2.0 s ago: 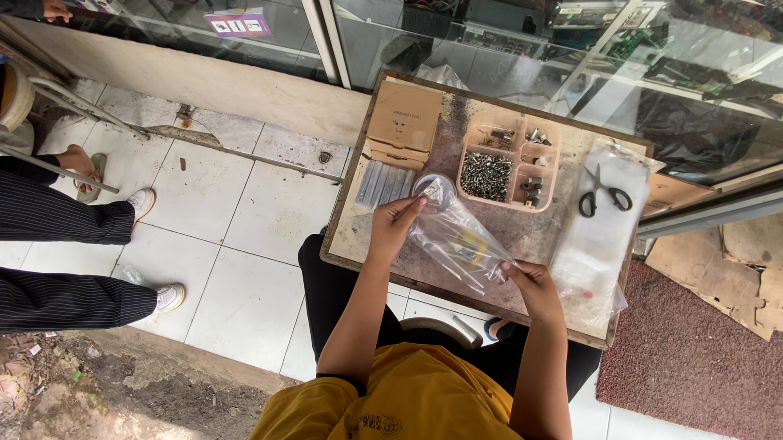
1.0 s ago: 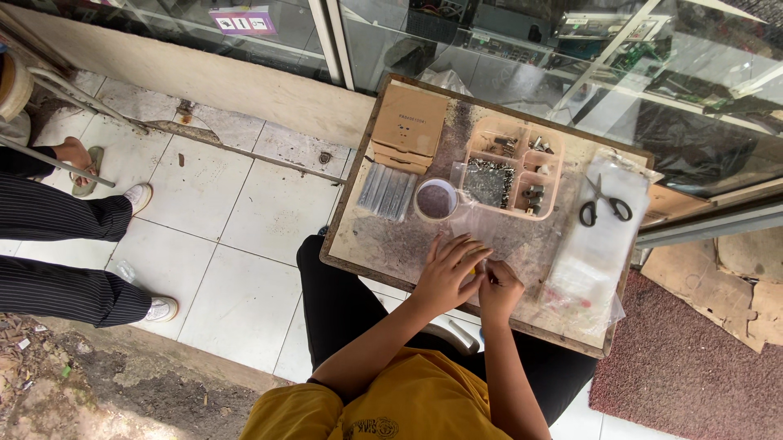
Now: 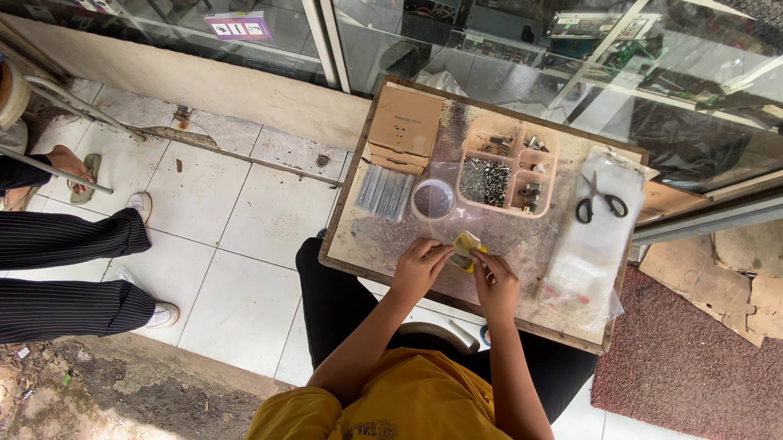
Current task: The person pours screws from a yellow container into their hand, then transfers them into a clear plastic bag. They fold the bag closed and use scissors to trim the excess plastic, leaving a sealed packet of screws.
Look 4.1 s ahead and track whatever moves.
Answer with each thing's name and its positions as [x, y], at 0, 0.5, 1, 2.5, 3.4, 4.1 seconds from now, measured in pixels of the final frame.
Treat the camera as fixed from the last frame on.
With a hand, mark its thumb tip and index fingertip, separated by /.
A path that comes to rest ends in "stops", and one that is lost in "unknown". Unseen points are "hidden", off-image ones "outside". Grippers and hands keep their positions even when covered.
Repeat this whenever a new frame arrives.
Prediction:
small yellow container: [466, 251] [466, 255] [512, 257] [474, 292] [482, 281] [482, 273]
left hand: [451, 250]/[451, 249] [447, 248]/[450, 243] [447, 249]/[451, 246] [460, 274]/[466, 266] [457, 269]/[468, 263] [455, 268]/[471, 256]
right hand: [477, 258]/[473, 251] [452, 272]/[489, 238] [494, 271]/[529, 248] [469, 314]/[478, 276] [471, 297]/[493, 265] [470, 284]/[501, 254]

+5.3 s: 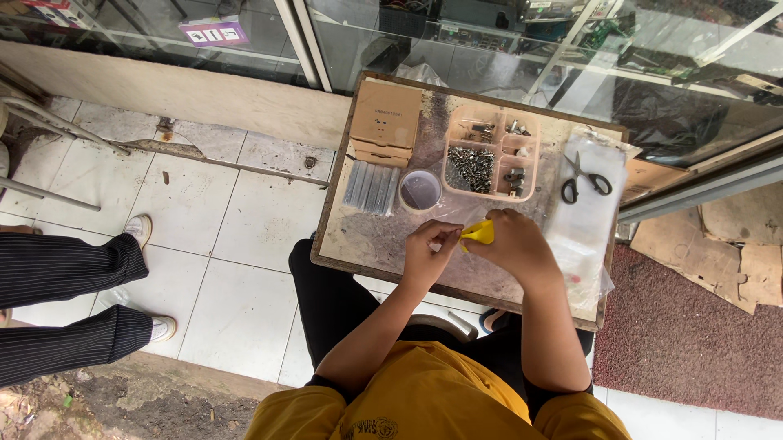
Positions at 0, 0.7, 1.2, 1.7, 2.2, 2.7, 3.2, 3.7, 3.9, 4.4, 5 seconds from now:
clear plastic bag: [458, 225] [450, 206] [455, 210] [459, 224] [463, 225] [463, 223] [462, 225] [473, 235] [463, 243] [463, 256] [467, 237]
small yellow container: [478, 233] [473, 220] [476, 216] [480, 221] [495, 198] [517, 220] [558, 219] [575, 226] stops
left hand: [458, 232]/[463, 226] [458, 221]/[459, 217] [454, 221]/[456, 215] [459, 224]/[461, 221] [448, 222]/[450, 219] [446, 224]/[448, 219] [443, 226]/[445, 220] [459, 240]/[463, 235] [455, 249]/[460, 245] [455, 276]/[455, 276] [445, 265]/[448, 254]
right hand: [463, 247]/[488, 224] [458, 233]/[486, 210] [467, 234]/[478, 201] [467, 230]/[492, 220] [497, 220]/[491, 179] [508, 238]/[528, 204] [541, 233]/[584, 212] [478, 253]/[509, 213] [471, 252]/[476, 245] [483, 259]/[487, 251] [460, 267]/[457, 254]

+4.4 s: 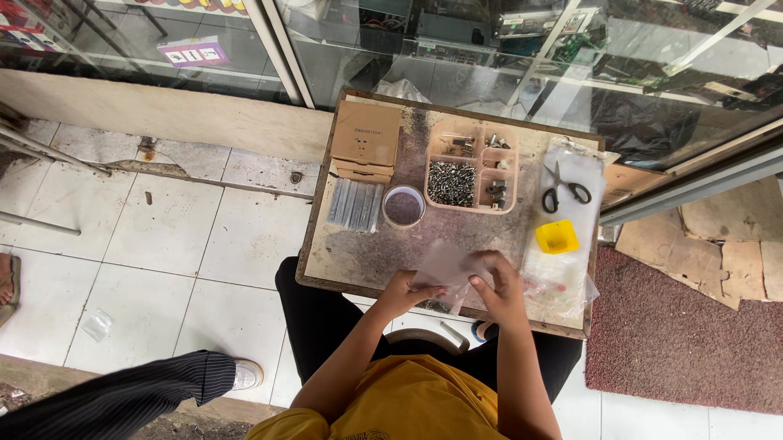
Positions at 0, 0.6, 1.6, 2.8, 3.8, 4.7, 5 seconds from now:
clear plastic bag: [448, 271] [452, 252] [440, 268] [450, 245] [453, 274] [446, 281] [456, 275]
left hand: [442, 292]/[442, 292] [431, 281]/[433, 270] [430, 274]/[432, 260] [426, 253]/[433, 247] [435, 260]/[440, 254] [420, 269]/[418, 267] [425, 262]/[420, 259]
right hand: [467, 275]/[472, 266] [446, 283]/[442, 269] [442, 281]/[442, 267] [465, 260]/[464, 248] [452, 268]/[452, 263] [455, 274]/[451, 268] [458, 270]/[456, 257]

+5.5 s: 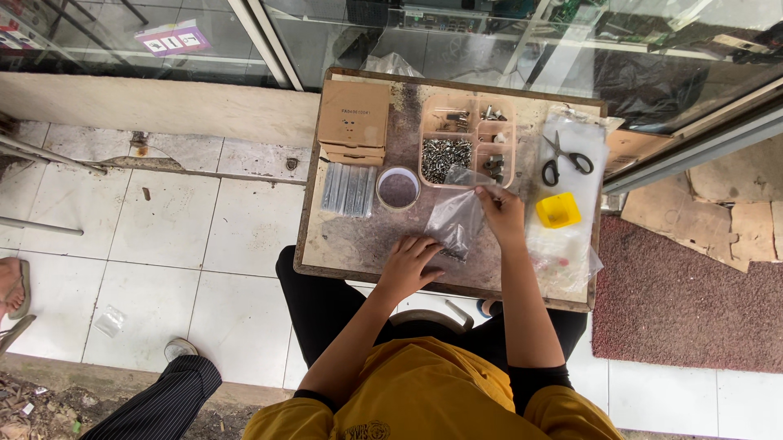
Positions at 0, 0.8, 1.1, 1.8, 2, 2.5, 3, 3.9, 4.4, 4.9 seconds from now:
clear plastic bag: [456, 220] [444, 230] stops
left hand: [443, 268]/[442, 247] [431, 256]/[430, 251] [428, 253]/[424, 250] [421, 248]/[415, 249] [422, 250]/[416, 250] [410, 249]/[406, 252] [428, 260]/[429, 253] [417, 254]/[412, 257] [418, 254]/[408, 256] [429, 265]/[429, 255]
right hand: [478, 185]/[480, 190] [444, 261]/[451, 258] [448, 257]/[453, 258] [464, 246]/[471, 252] [442, 262]/[441, 253] [439, 263]/[435, 254] [440, 265]/[437, 254] [458, 262]/[459, 262] [457, 255]/[467, 252] [437, 265]/[438, 258]

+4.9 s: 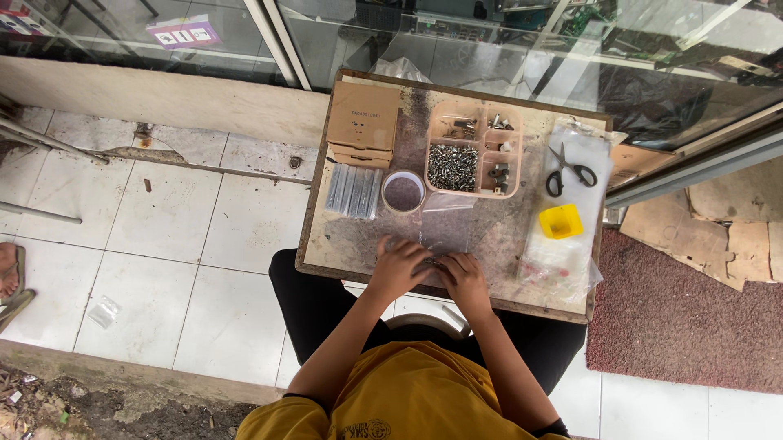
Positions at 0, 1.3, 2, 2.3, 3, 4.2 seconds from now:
right hand: [439, 268]/[440, 262] [442, 264]/[436, 257] [438, 266]/[432, 255] [447, 269]/[446, 257] [446, 268]/[444, 262] [446, 251]/[448, 250]

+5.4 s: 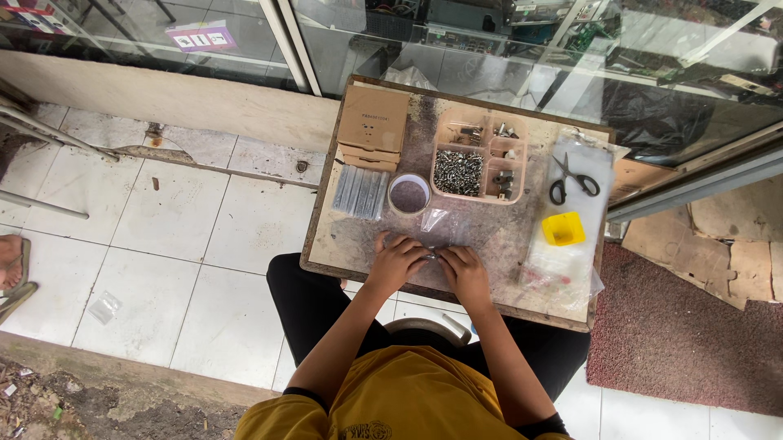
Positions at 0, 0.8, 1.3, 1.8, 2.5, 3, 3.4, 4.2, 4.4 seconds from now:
left hand: [428, 257]/[426, 254] [427, 248]/[428, 242] [431, 264]/[429, 259] [430, 262]/[430, 257] [425, 253]/[423, 249] [428, 250]/[422, 239] stops
right hand: [441, 258]/[437, 254] [443, 261]/[443, 253] [445, 268]/[445, 256] [449, 257]/[448, 253] [443, 249]/[438, 245] [444, 252]/[439, 245] [471, 242]/[465, 231] [467, 253]/[470, 230] [437, 249]/[431, 238]

